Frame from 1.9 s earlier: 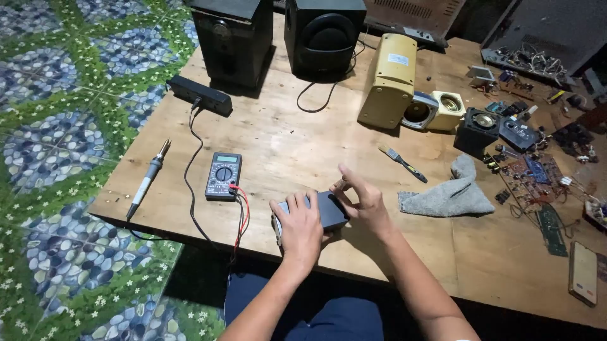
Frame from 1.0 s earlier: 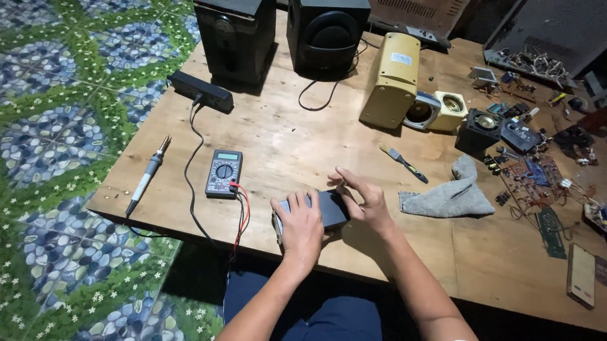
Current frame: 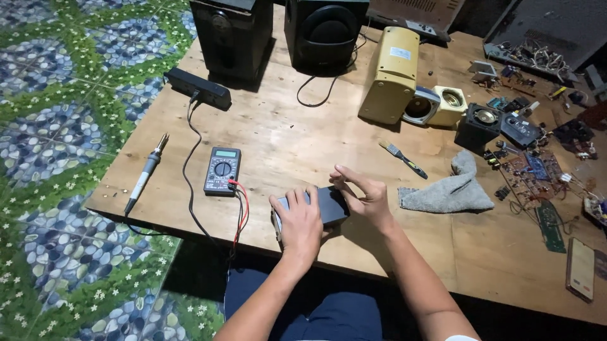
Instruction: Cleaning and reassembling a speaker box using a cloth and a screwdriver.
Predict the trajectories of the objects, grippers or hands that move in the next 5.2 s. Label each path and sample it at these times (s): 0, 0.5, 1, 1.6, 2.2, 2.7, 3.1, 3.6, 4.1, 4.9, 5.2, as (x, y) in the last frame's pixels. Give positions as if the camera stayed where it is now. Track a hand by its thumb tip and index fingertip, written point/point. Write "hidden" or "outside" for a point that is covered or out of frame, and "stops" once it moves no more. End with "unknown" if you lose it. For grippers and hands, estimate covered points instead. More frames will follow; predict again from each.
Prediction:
left hand: (314, 208)/(307, 191) (310, 207)/(306, 191) (321, 217)/(307, 191) (317, 214)/(306, 191) (318, 217)/(307, 193) (311, 209)/(307, 191) (323, 219)/(308, 192) (324, 234)/(307, 192) (312, 210)/(307, 192) stops

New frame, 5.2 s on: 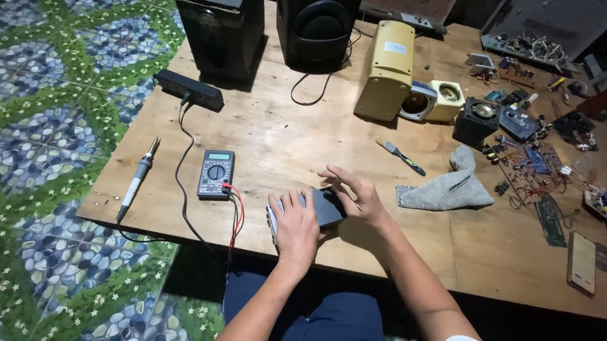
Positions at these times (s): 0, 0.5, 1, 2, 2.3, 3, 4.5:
left hand: (305, 209)/(301, 195) (308, 210)/(302, 193) (308, 209)/(304, 192) (319, 225)/(302, 194) (310, 212)/(303, 193) (311, 212)/(302, 194) (319, 227)/(302, 195)

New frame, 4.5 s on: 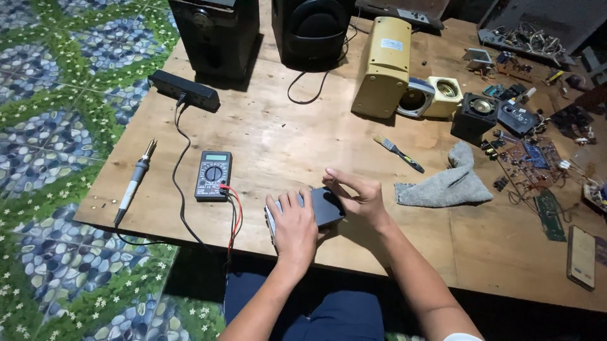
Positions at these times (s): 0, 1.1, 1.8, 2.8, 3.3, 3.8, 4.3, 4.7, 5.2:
small screwdriver: (332, 181) (334, 180) (332, 180) (332, 180) (333, 180) (333, 180) (334, 179) (334, 180) (347, 179)
left hand: (318, 226)/(301, 195) (322, 232)/(302, 194) (311, 214)/(300, 194) (318, 230)/(300, 195) (310, 211)/(301, 192) (316, 222)/(301, 194) (315, 220)/(301, 193) (313, 213)/(302, 193) (315, 221)/(301, 195)
right hand: (327, 183)/(324, 170) (329, 186)/(326, 166) (327, 182)/(327, 168) (329, 186)/(325, 164) (327, 184)/(326, 165) (329, 183)/(327, 167) (331, 183)/(327, 165) (329, 184)/(325, 167) (355, 175)/(363, 148)

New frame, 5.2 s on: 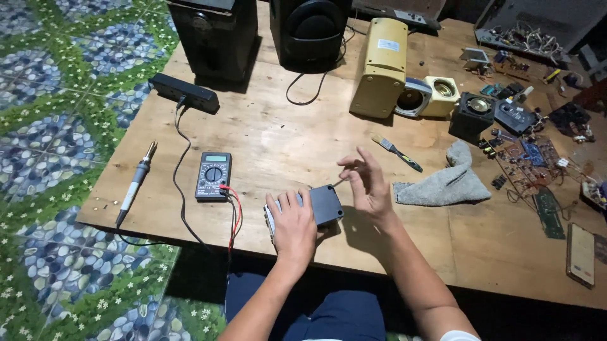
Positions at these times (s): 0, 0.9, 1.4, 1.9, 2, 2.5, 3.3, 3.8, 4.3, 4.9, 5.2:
small dark speaker box: (304, 209) (308, 216) (319, 203) (317, 196) (319, 196) (311, 209) stops
small screwdriver: (345, 177) (347, 204) (342, 232) (363, 194) (364, 186) (353, 165) hidden hidden hidden hidden hidden
tiny black screw: (283, 126) (283, 126) (283, 126) (283, 126) (283, 126) (283, 126) hidden hidden (287, 132) (308, 134) (332, 169)
left hand: (315, 220)/(300, 194) (316, 242)/(308, 192) (332, 263)/(298, 206) (335, 223)/(297, 188) (328, 230)/(300, 189) (305, 221)/(297, 194) (301, 217)/(301, 196) (298, 217)/(301, 194) (302, 217)/(301, 196) stops
right hand: (353, 173)/(361, 146) (331, 241)/(331, 196) (314, 249)/(333, 217) (350, 204)/(350, 189) (358, 190)/(356, 177) (349, 169)/(348, 156) (281, 133)/(282, 131) (285, 126)/(285, 127) (293, 132)/(289, 134) (313, 136)/(308, 133) (336, 171)/(329, 167)

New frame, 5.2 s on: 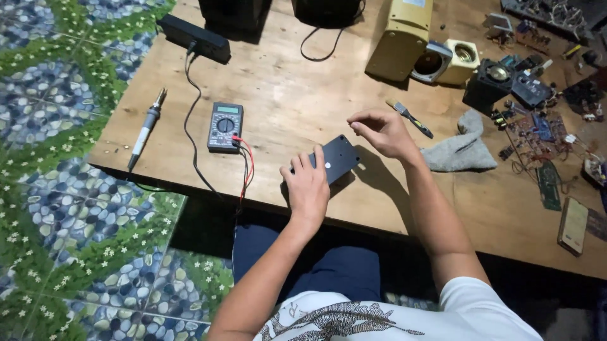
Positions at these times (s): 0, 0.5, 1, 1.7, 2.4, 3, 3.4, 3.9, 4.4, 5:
small screwdriver: hidden hidden hidden (369, 138) (382, 120) (365, 119) (349, 125) stops
tiny black screw: (349, 123) (344, 138) (342, 137) (343, 138) (343, 138) (343, 138) hidden hidden hidden hidden
left hand: (317, 172)/(314, 148) (316, 171)/(315, 149) (315, 173)/(316, 149) (315, 172)/(317, 148) (316, 175)/(317, 149) (314, 176)/(316, 147) (313, 176)/(315, 147) (314, 178)/(314, 147) (318, 187)/(314, 148) (315, 179)/(314, 147)
right hand: (354, 125)/(347, 121) (348, 141)/(344, 136) (346, 139)/(340, 132) (363, 153)/(362, 131) (385, 123)/(393, 89) (367, 121)/(382, 95) (343, 133)/(346, 112) stops

